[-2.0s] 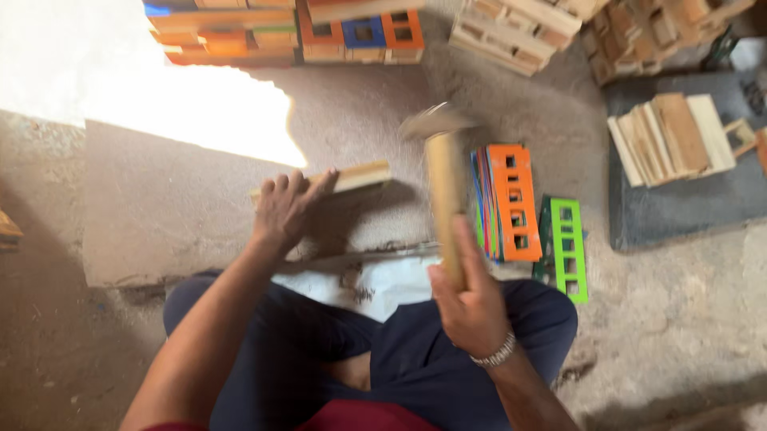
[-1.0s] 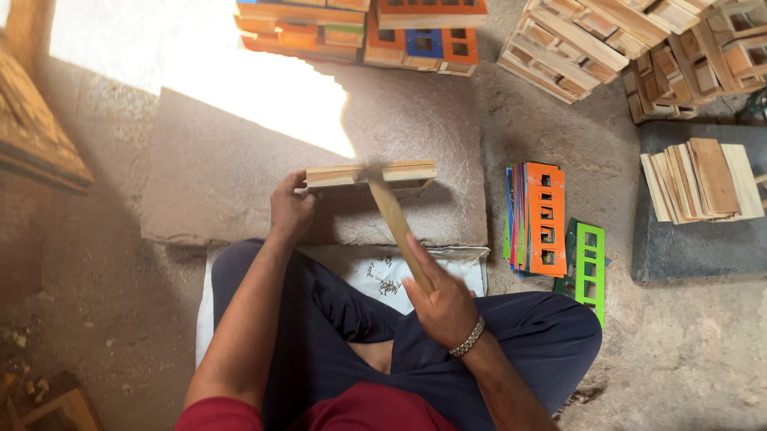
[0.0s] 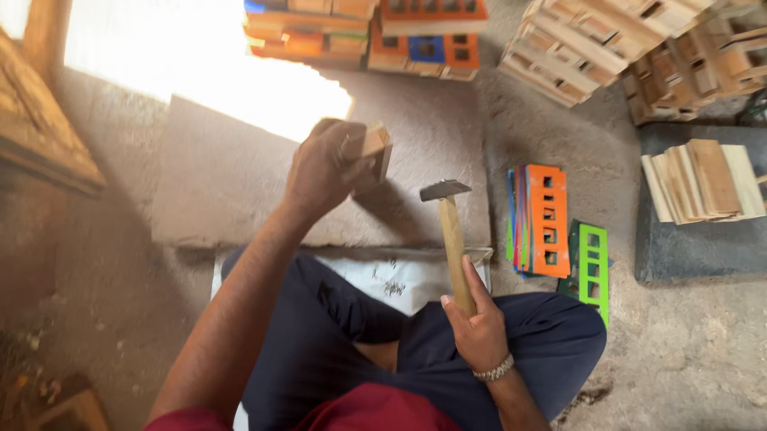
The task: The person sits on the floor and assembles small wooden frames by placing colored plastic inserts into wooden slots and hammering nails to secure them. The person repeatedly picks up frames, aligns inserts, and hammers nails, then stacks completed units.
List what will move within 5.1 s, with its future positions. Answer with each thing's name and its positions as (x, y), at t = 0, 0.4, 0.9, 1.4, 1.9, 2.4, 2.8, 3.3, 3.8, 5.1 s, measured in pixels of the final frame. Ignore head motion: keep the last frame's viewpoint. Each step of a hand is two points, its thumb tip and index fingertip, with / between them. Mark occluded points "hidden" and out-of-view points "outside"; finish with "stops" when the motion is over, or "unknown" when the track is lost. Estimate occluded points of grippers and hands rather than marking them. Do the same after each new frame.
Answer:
wooden-handled hammer: (453, 243) (426, 208) (456, 208) (460, 226) stops
wooden box frame: (369, 153) (385, 153) (388, 146) (338, 182) (351, 184) (341, 184) stops
orange plastic insert plate: (549, 221) (549, 221) (549, 221) (549, 221) (549, 221) (550, 223) (562, 216) (336, 186) (337, 186) (342, 189)
left hand: (366, 162)/(359, 133) (382, 158)/(377, 141) (384, 145)/(376, 133) (293, 181)/(280, 181) (329, 214)/(303, 167) (325, 213)/(331, 189) (328, 215)/(343, 206) (276, 180)/(284, 186) (284, 194)/(285, 189) (293, 217)/(285, 174)
right hand: (445, 298)/(467, 257) (430, 262)/(448, 222) (438, 264)/(464, 222) (441, 236)/(457, 209) (430, 253)/(454, 222) (526, 253)/(559, 223) (549, 249)/(596, 219) (381, 218)/(368, 160) (373, 224)/(402, 160) (397, 215)/(383, 160)

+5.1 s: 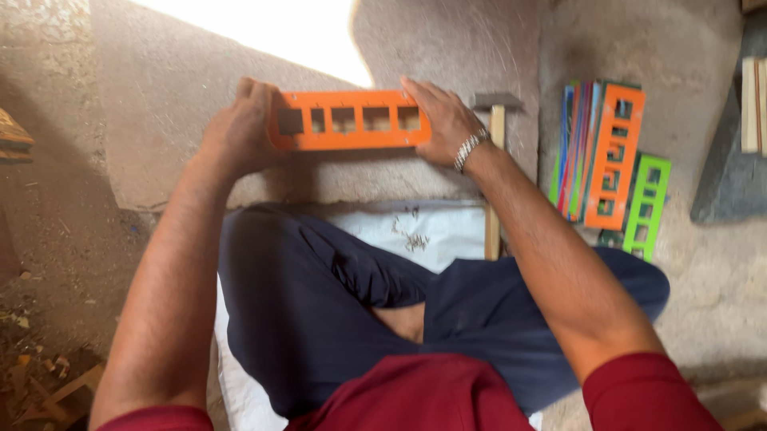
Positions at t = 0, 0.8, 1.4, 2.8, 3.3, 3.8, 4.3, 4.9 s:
wooden-handled hammer: (494, 174) (494, 174) (494, 174) (482, 170) (489, 165) (491, 168) (464, 149) (464, 143)
wooden box frame: (348, 125) (328, 123) stops
left hand: (288, 154)/(270, 97) (381, 206)/(378, 202) (386, 222)/(383, 216) (383, 88)/(388, 82) (396, 96)/(393, 104) (397, 100)/(398, 103) (396, 96)/(380, 52) (394, 96)/(373, 46)
right hand: (416, 147)/(399, 73) (456, 216)/(497, 179) (456, 217)/(492, 184) (448, 220)/(470, 194) (468, 210)/(461, 190) (471, 214)/(482, 181) (451, 212)/(469, 170) (453, 208)/(471, 167)

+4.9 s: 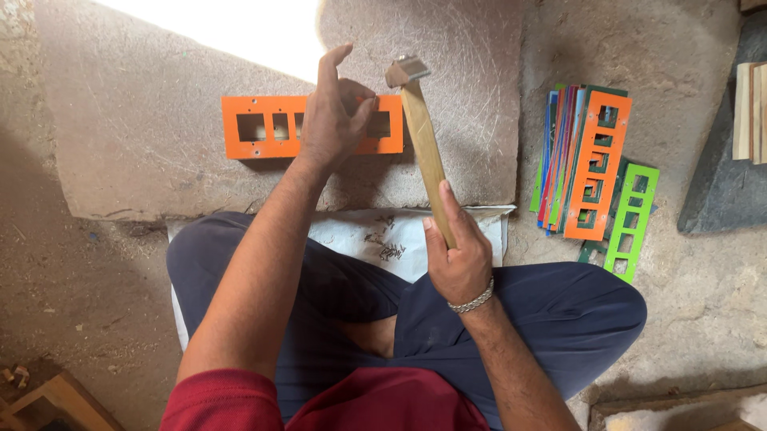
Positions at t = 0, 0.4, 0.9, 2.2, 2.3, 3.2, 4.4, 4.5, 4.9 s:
wooden-handled hammer: (429, 162) (435, 151) (434, 140) (436, 186) (425, 185) (453, 191) (465, 200) stops
wooden box frame: (284, 134) (284, 134) (284, 134) (318, 124) (309, 123) stops
left hand: (370, 101)/(345, 48) (354, 99)/(337, 44) (354, 91)/(346, 52) (223, 111)/(212, 102) (229, 123)/(228, 124) (391, 240)/(395, 230) (260, 93)/(262, 91) stops
right hand: (427, 222)/(444, 181) (434, 210)/(457, 164) (434, 197)/(453, 158) (422, 230)/(449, 191) (415, 234)/(439, 194) (440, 214)/(455, 184) (466, 217)/(459, 204) (471, 217)/(463, 204) (459, 222)/(469, 194)

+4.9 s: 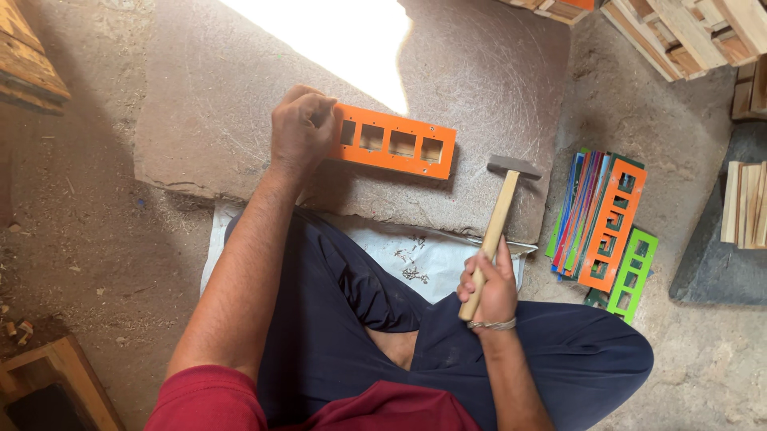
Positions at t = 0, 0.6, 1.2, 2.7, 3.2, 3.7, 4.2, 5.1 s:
wooden-handled hammer: (491, 236) (413, 196) (387, 161) (637, 175) (382, 163) (401, 164) (458, 235) (493, 237)
wooden box frame: (373, 144) (373, 144) (373, 144) (376, 142) (377, 140) (374, 140) (383, 134) (445, 118)
orange plastic insert plate: (373, 138) (373, 138) (373, 138) (375, 137) (376, 135) (373, 134) (390, 126) (460, 120)
left hand: (330, 107)/(331, 107) (334, 106)/(334, 107) (331, 104)/(311, 80) (315, 115)/(304, 86) (315, 114)/(304, 90) (313, 108)/(302, 84) (358, 116)/(335, 85) (427, 135)/(398, 72)
right hand: (482, 254)/(491, 231) (409, 241)/(428, 199) (391, 210)/(398, 166) (490, 205)/(542, 173) (391, 197)/(401, 154) (404, 216)/(418, 172) (442, 261)/(469, 225) (496, 308)/(523, 254)

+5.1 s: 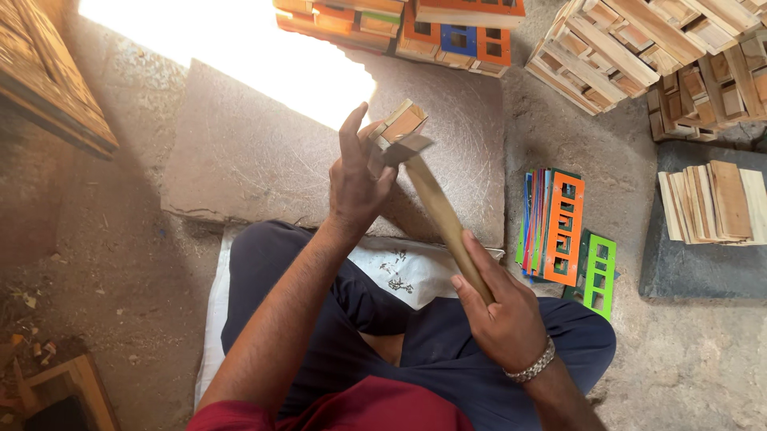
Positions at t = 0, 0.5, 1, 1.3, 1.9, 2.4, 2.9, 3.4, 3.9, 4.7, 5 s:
wooden-handled hammer: (446, 221) (478, 268) (468, 259) (467, 261) (465, 261) (444, 246) (447, 253) (445, 251) (443, 251) (444, 256) (448, 258)
wooden box frame: (395, 134) (335, 152) (377, 168) (361, 185) (363, 192) (354, 199) (361, 194) (348, 195) stops
orange plastic insert plate: (406, 134) (336, 146) (377, 165) (362, 182) (364, 188) stops
left hand: (390, 157)/(361, 108) (292, 151)/(264, 153) (348, 212)/(341, 163) (399, 240)/(347, 198) (376, 216)/(377, 175) (360, 195)/(372, 171) (402, 229)/(396, 173) (380, 283)/(386, 278) (400, 245)/(395, 244) (397, 176)/(396, 178) (402, 181)/(400, 181)
right hand: (457, 281)/(470, 231) (466, 298)/(487, 261) (457, 273)/(475, 250) (456, 273)/(474, 251) (453, 274)/(471, 252) (447, 256)/(460, 233) (445, 262)/(451, 242) (444, 259)/(449, 240) (441, 259)/(448, 240) (446, 266)/(449, 247) (445, 263)/(455, 243)

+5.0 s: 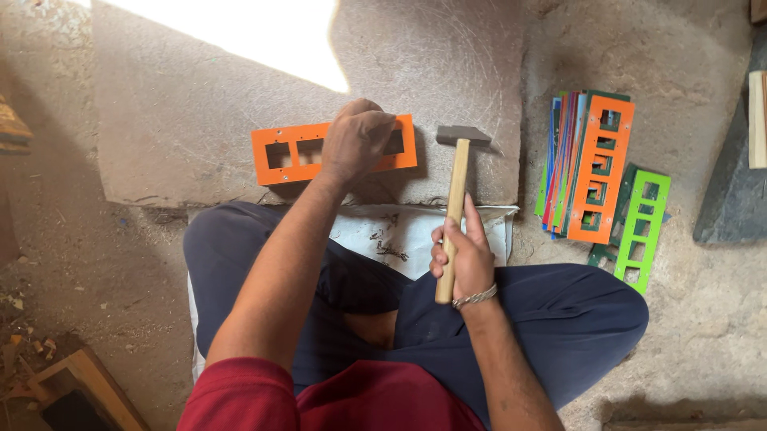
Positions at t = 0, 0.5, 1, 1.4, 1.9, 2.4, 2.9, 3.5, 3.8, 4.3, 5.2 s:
wooden-handled hammer: (453, 213) (434, 180) (428, 173) (425, 173) (427, 175) (434, 179) (697, 225) (443, 193) (462, 225) (464, 207) (445, 199)
wooden box frame: (314, 158) (314, 158) (314, 158) (314, 158) (314, 158) (314, 158) (314, 158) (314, 158) (339, 155) (388, 136) (397, 150)
orange plastic insert plate: (331, 150) (331, 150) (331, 150) (331, 150) (331, 150) (331, 150) (331, 150) (331, 150) (338, 149) (389, 130) (398, 168)
left hand: (391, 123)/(390, 124) (388, 120)/(378, 85) (389, 122)/(368, 74) (390, 121)/(367, 73) (390, 119)/(364, 68) (387, 120)/(362, 68) (373, 116)/(360, 67) (374, 116)/(362, 72) (373, 126)/(351, 77) (327, 160)/(343, 86) (344, 167)/(313, 104)
right hand: (448, 222)/(463, 193) (429, 225)/(447, 182) (426, 219)/(443, 176) (421, 221)/(435, 177) (426, 218)/(444, 173) (429, 224)/(445, 182) (526, 239)/(597, 203) (430, 230)/(454, 194) (452, 231)/(472, 204) (459, 207)/(454, 206) (432, 243)/(462, 198)

